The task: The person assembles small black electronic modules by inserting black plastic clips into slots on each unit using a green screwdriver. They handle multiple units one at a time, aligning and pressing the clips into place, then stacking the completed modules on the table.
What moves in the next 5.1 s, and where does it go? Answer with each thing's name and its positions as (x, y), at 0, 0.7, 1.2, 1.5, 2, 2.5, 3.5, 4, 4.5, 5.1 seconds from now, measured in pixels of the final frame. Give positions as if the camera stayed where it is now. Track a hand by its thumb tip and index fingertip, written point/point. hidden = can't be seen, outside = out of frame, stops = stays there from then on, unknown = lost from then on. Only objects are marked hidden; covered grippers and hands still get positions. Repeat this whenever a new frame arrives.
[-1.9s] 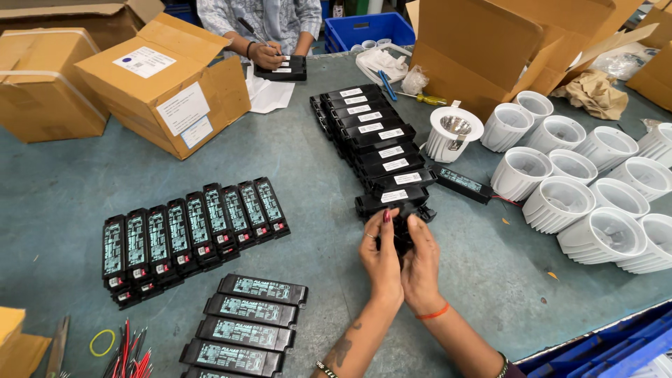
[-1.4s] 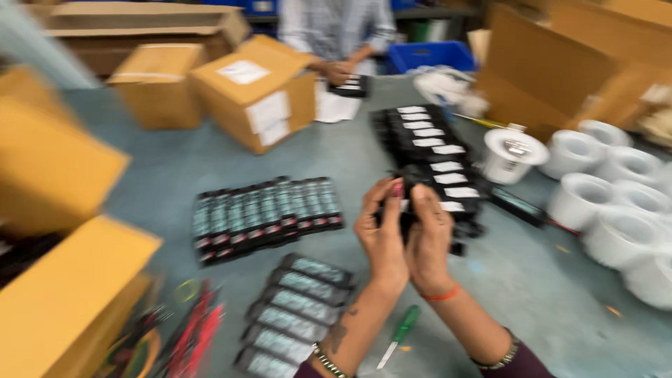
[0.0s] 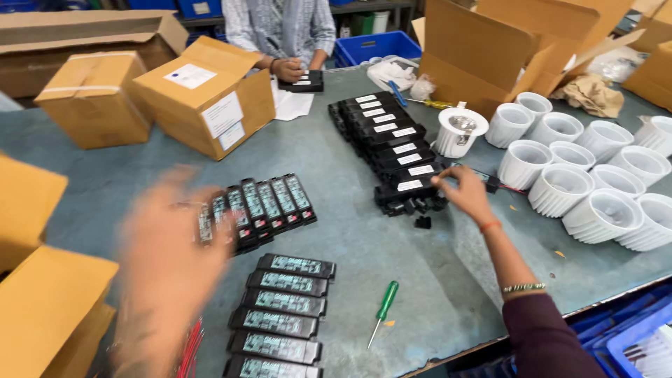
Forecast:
green screwdriver: (384, 309) (384, 309) (384, 309) (384, 309) (384, 309) (384, 309) (384, 309) (384, 309) (385, 292) (370, 263)
small bunch of black plastic clips: (418, 209) (409, 213) (392, 220) (394, 227) (407, 226) (417, 218) outside hidden hidden hidden
left hand: (224, 230)/(211, 207) (398, 188)/(405, 180) (383, 219)/(378, 196) (389, 238)/(382, 214) (382, 228)/(375, 221) (410, 275)/(388, 245) outside (201, 362)/(202, 322) (324, 263)/(326, 244) (318, 266)/(320, 249)
right hand: (434, 180)/(442, 175) (395, 230)/(403, 201) (387, 245)/(391, 201) (392, 242)/(391, 219) (400, 227)/(400, 221) (409, 217)/(408, 214) outside (342, 285)/(331, 272) (388, 296)/(380, 285) (373, 267)/(358, 253)

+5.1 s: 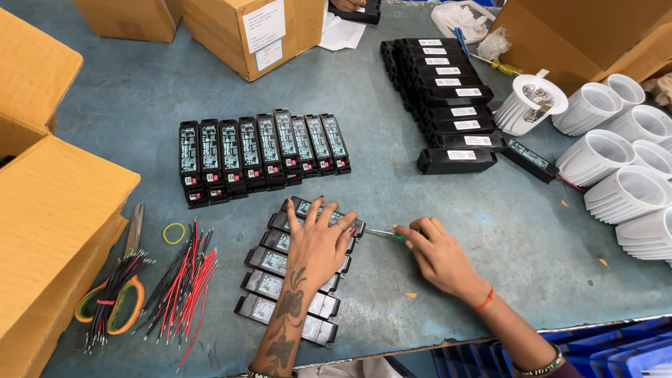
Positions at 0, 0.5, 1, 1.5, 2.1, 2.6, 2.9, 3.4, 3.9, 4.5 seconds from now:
green screwdriver: (397, 237) (380, 236) (370, 223) (381, 256) (383, 250) (376, 242) (377, 269) (378, 266) (364, 256) (381, 281)
black plastic end clip: (359, 228) (359, 228) (358, 223) (368, 199) stops
left hand: (348, 232)/(353, 214) (350, 232)/(356, 211) (350, 229)/(352, 206) (339, 228)/(341, 195) (339, 234)/(331, 202) (339, 234)/(331, 202) (335, 239)/(318, 205) (333, 238)/(314, 203) (333, 237)/(315, 204) (357, 260)/(350, 227)
right hand: (410, 245)/(396, 227) (399, 247)/(379, 232) (395, 228)/(375, 226) (405, 271)/(378, 252) (395, 260)/(362, 242) (402, 255)/(370, 242) (402, 288)/(370, 270) (388, 277)/(358, 262) (387, 263)/(355, 262) (408, 299)/(383, 281)

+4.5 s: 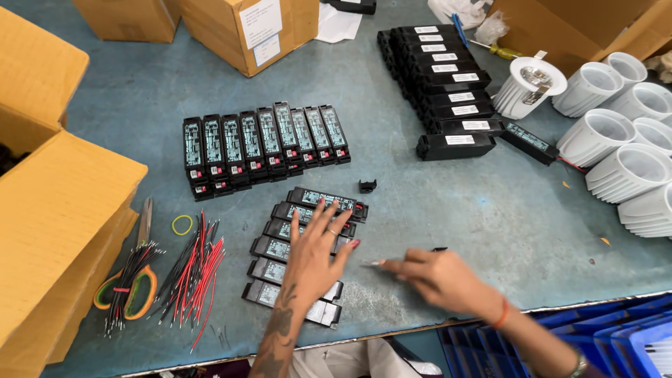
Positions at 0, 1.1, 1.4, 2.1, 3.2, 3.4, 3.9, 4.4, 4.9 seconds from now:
green screwdriver: (382, 266) (360, 267) (355, 267) (378, 264) (380, 274) (380, 276) (375, 278) (378, 256) (378, 250)
black plastic end clip: hidden hidden hidden hidden hidden hidden (363, 222) (381, 233) (381, 233)
left hand: (356, 242)/(349, 211) (328, 269)/(330, 223) (296, 249)/(270, 219) (333, 247)/(321, 209) (346, 251)/(347, 216) (346, 249)/(347, 217) (361, 225)/(359, 203) (366, 249)/(344, 211) (351, 236)/(339, 209)
right hand: (407, 279)/(382, 263) (367, 262)/(340, 260) (383, 277)/(352, 262) (386, 273)/(358, 263) (405, 289)/(378, 272) (408, 290)/(380, 273) (399, 292)/(374, 278) (393, 272)/(378, 253) (393, 267)/(377, 246)

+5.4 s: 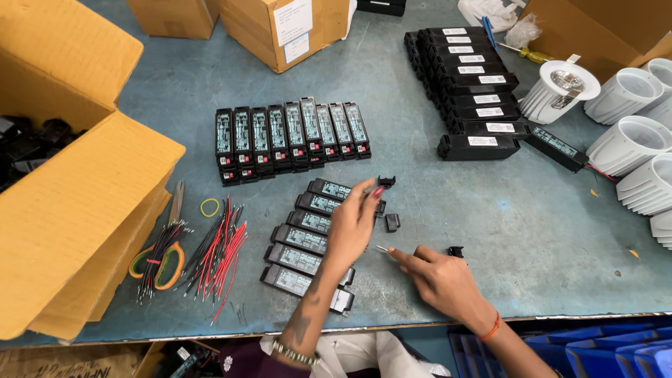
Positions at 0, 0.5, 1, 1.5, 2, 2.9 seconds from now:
green screwdriver: (391, 252) (378, 282) (375, 274) (365, 263) (384, 272) (367, 293)
black plastic end clip: (372, 190) (399, 220) stops
black plastic end clip: hidden (347, 268) (347, 268) (347, 268) (340, 257) (417, 254)
left hand: (374, 194)/(372, 182) (338, 270)/(335, 239) (352, 281)/(347, 247) (351, 279)/(344, 242) (341, 268)/(334, 241) (360, 297)/(342, 259)
right hand: (405, 270)/(388, 249) (400, 296)/(374, 280) (385, 286)/(360, 270) (384, 275)/(356, 261) (412, 286)/(384, 270) (393, 310)/(367, 292)

